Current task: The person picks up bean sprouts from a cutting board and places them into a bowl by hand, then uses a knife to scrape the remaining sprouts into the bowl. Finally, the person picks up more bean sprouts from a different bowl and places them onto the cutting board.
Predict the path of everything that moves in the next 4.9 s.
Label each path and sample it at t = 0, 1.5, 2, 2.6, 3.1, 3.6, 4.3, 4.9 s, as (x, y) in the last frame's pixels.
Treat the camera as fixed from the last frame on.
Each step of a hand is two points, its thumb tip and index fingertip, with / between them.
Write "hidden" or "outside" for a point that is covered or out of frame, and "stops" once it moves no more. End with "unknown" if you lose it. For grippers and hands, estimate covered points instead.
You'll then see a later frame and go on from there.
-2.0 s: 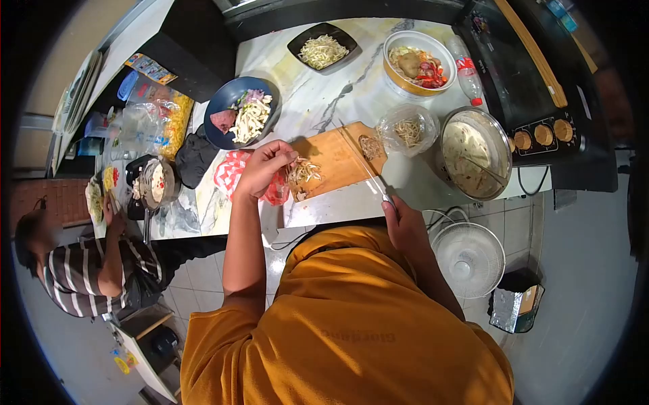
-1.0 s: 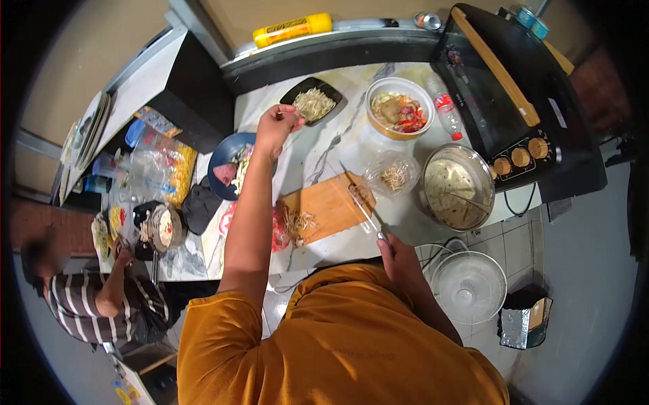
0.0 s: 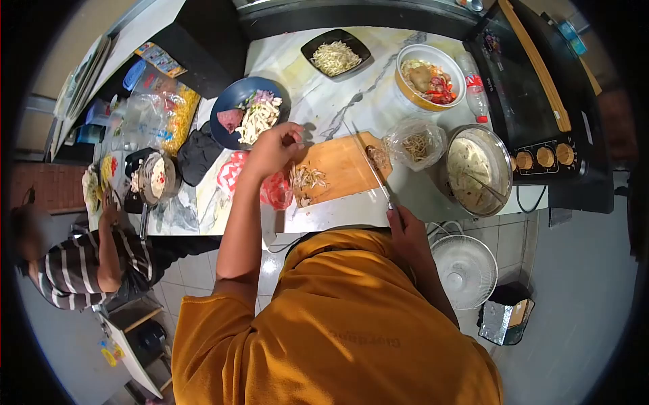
long kitchen knife: (377, 172) (369, 176) (376, 183) (375, 186) (377, 187) (369, 190) (367, 191) (391, 183)
bean sprout: hidden (299, 173) (344, 164) (346, 173) (346, 169) (347, 168) (344, 168) (327, 108)
left hand: (297, 145)/(301, 131) (295, 176)/(292, 171) (340, 169)/(338, 162) (346, 178)/(342, 170) (343, 173)/(340, 166) (342, 174)/(337, 172) (344, 173)/(336, 172) (325, 108)/(319, 108)
right hand: (390, 212)/(389, 210) (383, 214)/(383, 216) (392, 218)/(390, 220) (391, 221)/(389, 223) (392, 223)/(390, 227) (382, 229)/(382, 234) (379, 229)/(379, 227) (399, 223)/(400, 219)

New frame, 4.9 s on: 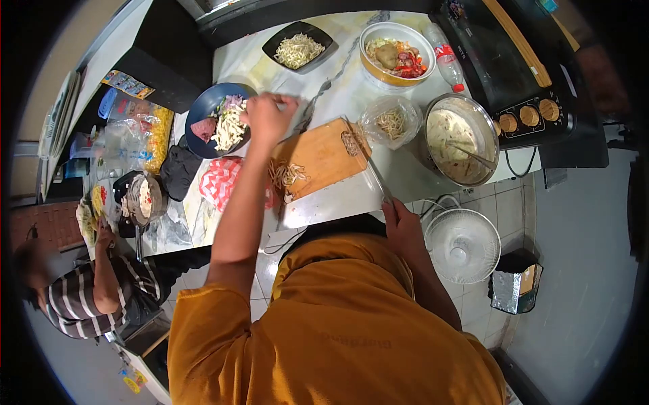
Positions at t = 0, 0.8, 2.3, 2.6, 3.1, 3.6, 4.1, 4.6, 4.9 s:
long kitchen knife: (371, 166) (359, 159) (353, 168) (355, 168) (352, 169) (356, 168) (362, 168) (362, 169) (358, 171)
bean sprout: hidden hidden hidden hidden hidden (284, 175) (308, 149) (321, 154) (323, 155)
left hand: (294, 101)/(288, 103) (290, 139)/(286, 135) (275, 172)/(272, 168) (282, 173)/(278, 173) (286, 177)/(277, 169) (281, 179)/(276, 178) (308, 160)/(306, 150) (319, 165)/(310, 158) (321, 160)/(312, 158)

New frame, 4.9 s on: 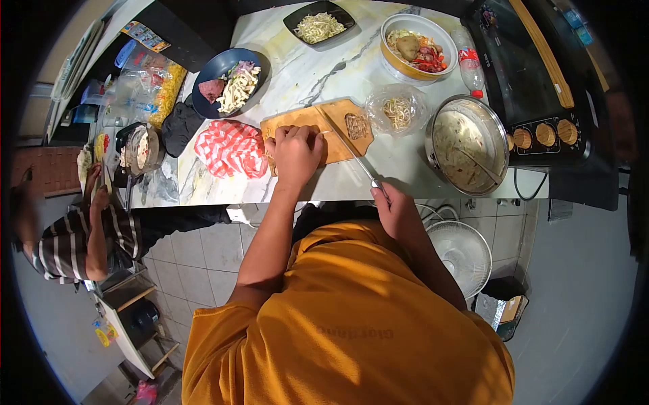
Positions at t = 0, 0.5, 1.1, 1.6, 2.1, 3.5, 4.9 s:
long kitchen knife: (355, 155) (354, 158) (363, 166) (379, 166) (375, 157) (363, 155) (378, 163)
bean sprout: (323, 133) (323, 133) (320, 130) (311, 53) (298, 36) hidden hidden
bean sprout: hidden hidden hidden hidden hidden (323, 129) (314, 102)
left hand: (320, 137)/(311, 134) (321, 138)/(314, 137) (316, 134)/(310, 133) (309, 54)/(303, 55) (295, 36)/(290, 40) (318, 128)/(314, 124) (312, 104)/(310, 100)
right hand: (375, 191)/(378, 195) (375, 195)/(378, 199) (381, 201)/(386, 208) (395, 204)/(395, 209) (391, 195)/(390, 199) (382, 193)/(384, 202) (393, 201)/(394, 206)

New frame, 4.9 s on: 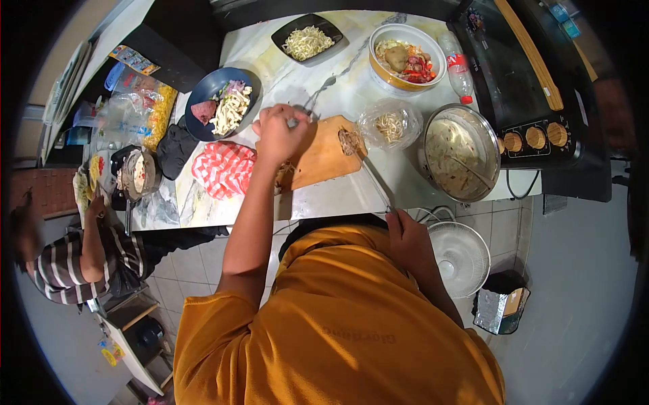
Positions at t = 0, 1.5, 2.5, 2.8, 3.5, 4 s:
long kitchen knife: (373, 178) (353, 164) (355, 169) (353, 166) (366, 175) (367, 164)
bean sprout: hidden (287, 166) (317, 142) (317, 143) (311, 128) (302, 36)
left hand: (305, 122)/(302, 119) (278, 172)/(277, 167) (314, 148)/(313, 146) (314, 147)/(313, 145) (304, 134)/(302, 132) (303, 38)/(296, 36)
right hand: (389, 214)/(390, 219) (375, 194)/(382, 201) (379, 198)/(384, 206) (375, 198)/(382, 205) (385, 210)/(387, 215) (384, 201)/(383, 208)

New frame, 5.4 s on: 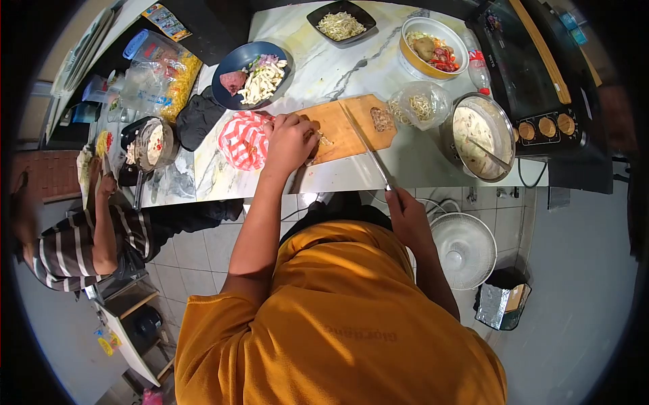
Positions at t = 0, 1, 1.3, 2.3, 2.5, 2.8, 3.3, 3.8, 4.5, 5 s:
long kitchen knife: (371, 152) (380, 158) (375, 151) (372, 142) (374, 143) (368, 147) (367, 147) (392, 148) (392, 139) (379, 126)
bean sprout: hidden (310, 125) (309, 121) (337, 124) (340, 124) (339, 123) (339, 123) (340, 113) (338, 18) hidden
left hand: (314, 136)/(315, 129) (309, 125)/(308, 124) (308, 122)/(306, 121) (332, 128)/(331, 119) (337, 126)/(336, 122) (337, 125)/(337, 122) (337, 126)/(337, 122) (333, 113)/(333, 112) (337, 17)/(330, 15) (312, 126)/(305, 123)
right hand: (389, 192)/(389, 196) (397, 196)/(397, 196) (389, 186)/(392, 188) (382, 173)/(389, 178) (386, 173)/(390, 178) (386, 177)/(389, 184) (382, 175)/(386, 183) (401, 184)/(403, 185) (404, 179)/(404, 181) (394, 163)/(394, 163)

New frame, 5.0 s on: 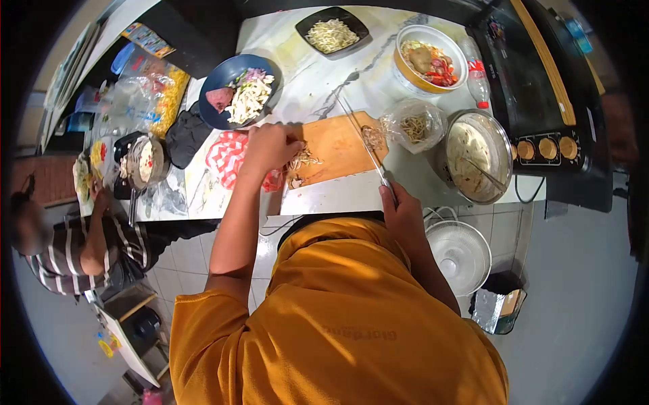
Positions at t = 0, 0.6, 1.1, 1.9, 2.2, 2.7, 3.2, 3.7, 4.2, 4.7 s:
long kitchen knife: (368, 148) (368, 157) (374, 162) (361, 172) (362, 172) (358, 174) (380, 172) (384, 167) (387, 170) (379, 163)
bean sprout: hidden (299, 133) (341, 153) (338, 151) (339, 151) (337, 151) (331, 144) (324, 72) (324, 35) hidden
left hand: (300, 146)/(293, 143) (294, 141)/(291, 140) (340, 157)/(334, 146) (336, 155)/(332, 151) (336, 154)/(332, 151) (334, 154)/(331, 151) (325, 147)/(322, 146) (321, 70)/(317, 74) (324, 33)/(317, 28) (330, 152)/(331, 139)
right hand: (382, 188)/(383, 187) (383, 197)/(383, 197) (389, 201)/(388, 201) (378, 209)/(379, 213) (377, 209)/(378, 213) (372, 211)/(375, 213) (389, 211)/(389, 207) (394, 207)/(393, 208) (398, 211)/(396, 212) (395, 199)/(398, 211)

